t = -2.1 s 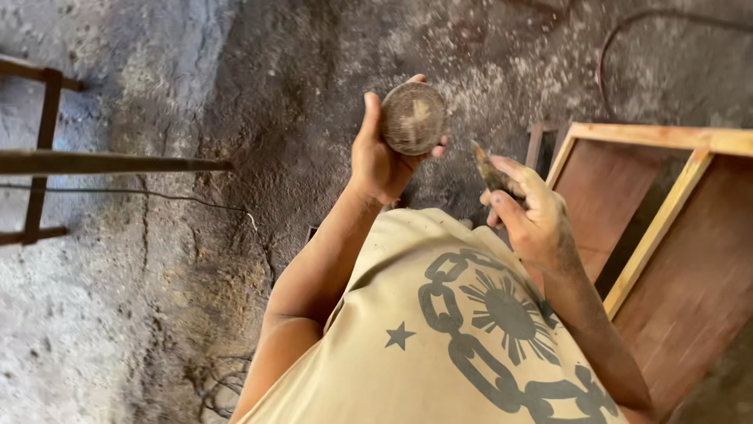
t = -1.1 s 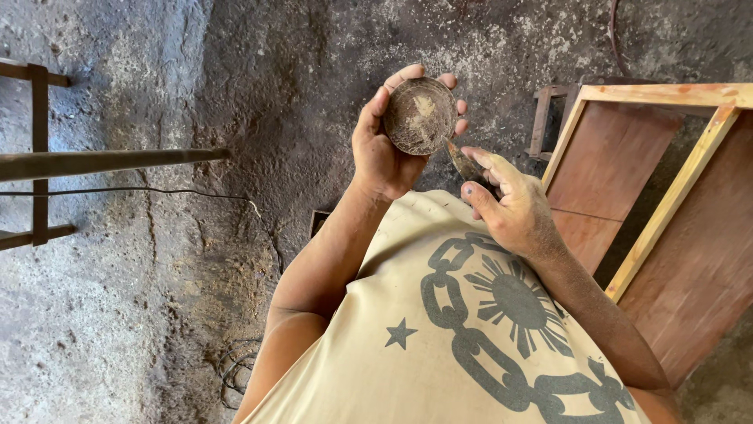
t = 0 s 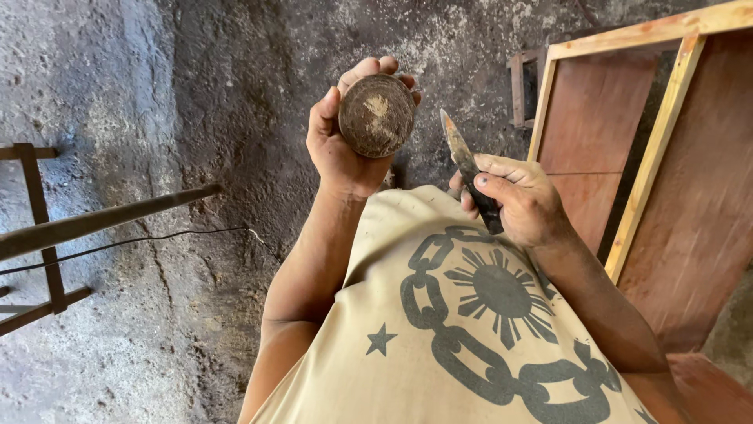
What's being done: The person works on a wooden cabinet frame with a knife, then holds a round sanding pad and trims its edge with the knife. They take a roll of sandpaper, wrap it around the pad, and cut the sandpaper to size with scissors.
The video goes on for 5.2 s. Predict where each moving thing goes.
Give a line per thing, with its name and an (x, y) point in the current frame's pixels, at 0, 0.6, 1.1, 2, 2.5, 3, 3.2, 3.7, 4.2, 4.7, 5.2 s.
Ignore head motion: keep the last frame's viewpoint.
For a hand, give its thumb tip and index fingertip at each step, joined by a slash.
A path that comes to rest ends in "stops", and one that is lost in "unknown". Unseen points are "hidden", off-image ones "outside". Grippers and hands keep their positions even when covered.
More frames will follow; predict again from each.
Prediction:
round brown sanding pad: (376, 115) (391, 131) (402, 130) (468, 130) (578, 214) (586, 238) (563, 198) (556, 170) (554, 189) (551, 166) (520, 147)
pointed knife with dark handle: (469, 171) (480, 162) (475, 159) (529, 201) (605, 279) (605, 275) (576, 231) (571, 197) (566, 175) (561, 152) (529, 172)
left hand: (329, 87)/(369, 64) (358, 98)/(389, 85) (368, 95)/(404, 85) (456, 83)/(493, 96) (589, 172)/(614, 190) (583, 183)/(622, 212) (547, 155)/(586, 173) (527, 123)/(581, 138) (526, 124)/(583, 146) (515, 102)/(570, 124) (485, 102)/(549, 114)
right hand: (483, 180)/(458, 183) (493, 167)/(470, 151) (470, 180)/(484, 145) (522, 211)/(524, 206) (604, 298)/(601, 284) (593, 287)/(609, 264) (557, 270)/(580, 241) (552, 241)/(568, 197) (552, 239)/(563, 195) (550, 219)/(552, 181) (533, 217)/(529, 169)

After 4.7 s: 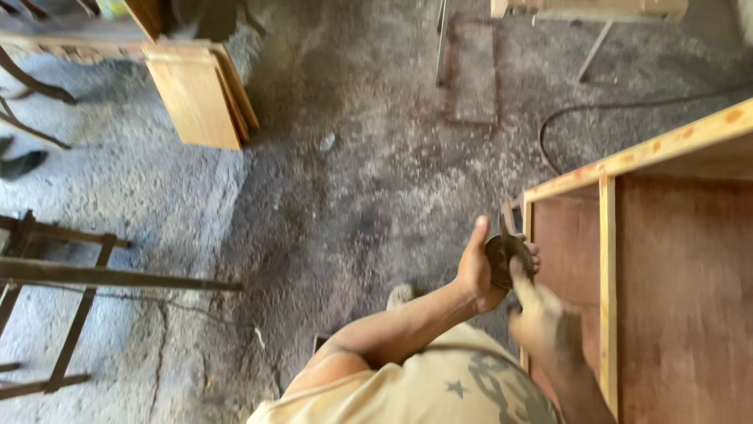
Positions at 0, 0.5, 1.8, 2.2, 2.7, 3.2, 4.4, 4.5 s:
round brown sanding pad: (507, 260) (478, 242) (499, 257) (485, 245) (489, 252) (460, 230) (474, 241) (457, 222)
pointed knife with dark handle: (514, 250) (491, 266) (497, 253) (493, 262) (490, 252) (470, 267) (494, 254) (501, 256)
left hand: (470, 209)/(517, 228) (446, 207)/(497, 218) (465, 204)/(512, 221) (446, 203)/(497, 216) (453, 204)/(502, 220) (440, 201)/(492, 211) (439, 199)/(492, 211) (418, 188)/(475, 193)
right hand: (516, 312)/(510, 273) (502, 310)/(489, 262) (500, 306)/(500, 258) (496, 307)/(492, 255) (492, 306)/(491, 263) (489, 310)/(481, 264) (498, 289)/(505, 254) (503, 291)/(510, 278)

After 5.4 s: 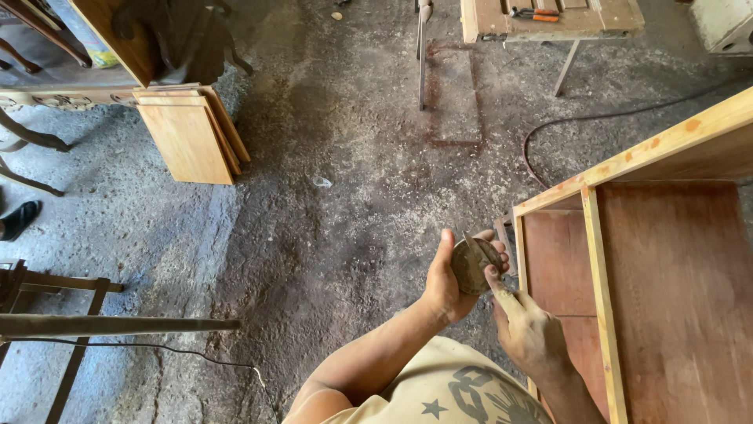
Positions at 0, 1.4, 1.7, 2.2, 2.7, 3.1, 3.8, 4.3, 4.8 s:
round brown sanding pad: (475, 266) (471, 257) (482, 266) (457, 252) (472, 266) (463, 267) (446, 253) (475, 270) (469, 268)
pointed knife with dark handle: (488, 269) (489, 285) (491, 276) (478, 278) (479, 270) (486, 275) (492, 280) (483, 279) (503, 303)
left hand: (435, 224)/(486, 226) (445, 226)/(490, 234) (445, 224)/(494, 233) (426, 219)/(473, 226) (440, 225)/(482, 236) (436, 227)/(475, 232) (416, 220)/(457, 226) (438, 228)/(488, 235) (476, 259)/(483, 251)
right hand: (494, 309)/(488, 270) (501, 322)/(495, 272) (498, 317)/(493, 272) (490, 317)/(479, 268) (483, 307)/(479, 261) (494, 302)/(500, 268) (503, 315)/(501, 278) (493, 316)/(483, 278) (510, 324)/(517, 295)

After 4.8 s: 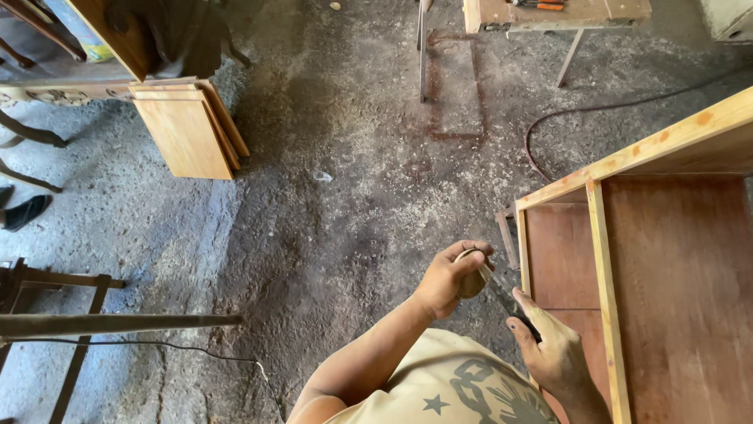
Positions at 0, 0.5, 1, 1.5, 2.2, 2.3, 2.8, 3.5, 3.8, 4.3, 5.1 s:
round brown sanding pad: (473, 264) (485, 291) (500, 286) (503, 256) (588, 292) (595, 294) (574, 338) (593, 298) (502, 256) (474, 239) (470, 238)
pointed knife with dark handle: (507, 299) (512, 311) (549, 357) (536, 350) (609, 321) (616, 324) (590, 374) (617, 332) (530, 283) (499, 303) (477, 295)
left hand: (479, 255)/(487, 247) (485, 269)/(497, 261) (476, 243)/(512, 247) (484, 224)/(520, 228) (502, 335)/(524, 331) (478, 378)/(504, 373) outside (458, 311)/(484, 317) (480, 214)/(520, 230) (459, 205)/(495, 216) (456, 206)/(492, 216)
right hand: (514, 320)/(521, 291) (515, 333)/(515, 292) (559, 376)/(556, 342) (540, 354)/(538, 335) (593, 318)/(597, 316) (599, 323)/(604, 321) (580, 361)/(581, 363) (598, 330)/(602, 323) (515, 279)/(519, 275) (502, 302)/(500, 294) (482, 300)/(480, 281)

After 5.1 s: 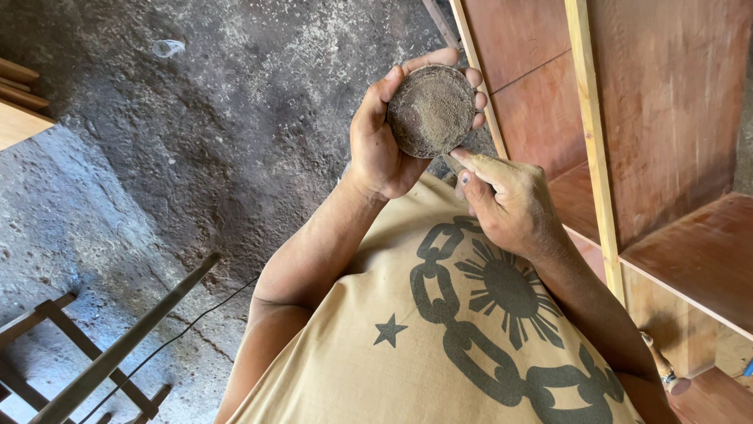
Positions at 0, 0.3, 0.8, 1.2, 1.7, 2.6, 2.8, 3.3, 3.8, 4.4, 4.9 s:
round brown sanding pad: (431, 111) (432, 114) (436, 118) (441, 122) (447, 127) (449, 130) (454, 134) (450, 127) (440, 123) (446, 130) (449, 135)
pointed knife with dark handle: (459, 168) (456, 170) (460, 171) (458, 176) (456, 178) (457, 177) (473, 162) (568, 202) (455, 172) (453, 174) (453, 178)
left hand: (391, 70)/(450, 61) (395, 72)/(452, 64) (400, 77)/(459, 73) (404, 76)/(464, 80) (409, 81)/(470, 88) (414, 88)/(472, 88) (418, 95)/(475, 93) (417, 100)/(458, 81) (400, 82)/(453, 80) (408, 91)/(460, 89) (415, 92)/(469, 92)
right hand: (467, 173)/(455, 148) (469, 174)/(456, 149) (470, 174)/(455, 151) (471, 177)/(459, 157) (469, 179)/(459, 167) (467, 181)/(465, 181) (459, 167)/(473, 190) (452, 169)/(485, 189) (464, 175)/(461, 171) (461, 179)/(461, 178) (461, 181)/(467, 186)

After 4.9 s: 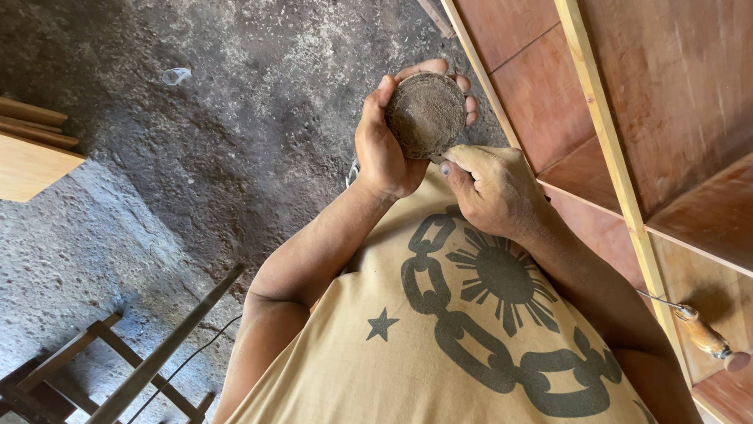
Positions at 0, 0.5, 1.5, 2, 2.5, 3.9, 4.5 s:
round brown sanding pad: (426, 115) (434, 117) (422, 106) (422, 107) (428, 105) (444, 68) (427, 80)
pointed knife with dark handle: (439, 159) (442, 156) (447, 150) (444, 152) (444, 152) (467, 128) (463, 129)
left hand: (385, 77)/(440, 69) (393, 85)/(445, 70) (382, 79)/(424, 67) (381, 63)/(425, 69) (391, 62)/(434, 60) (455, 103)/(426, 23) (444, 101)/(416, 24)
right hand: (446, 161)/(454, 166) (442, 153)/(465, 170) (457, 158)/(453, 146) (454, 158)/(451, 149) (453, 158)/(457, 161) (468, 131)/(466, 150) (468, 128)/(473, 144)

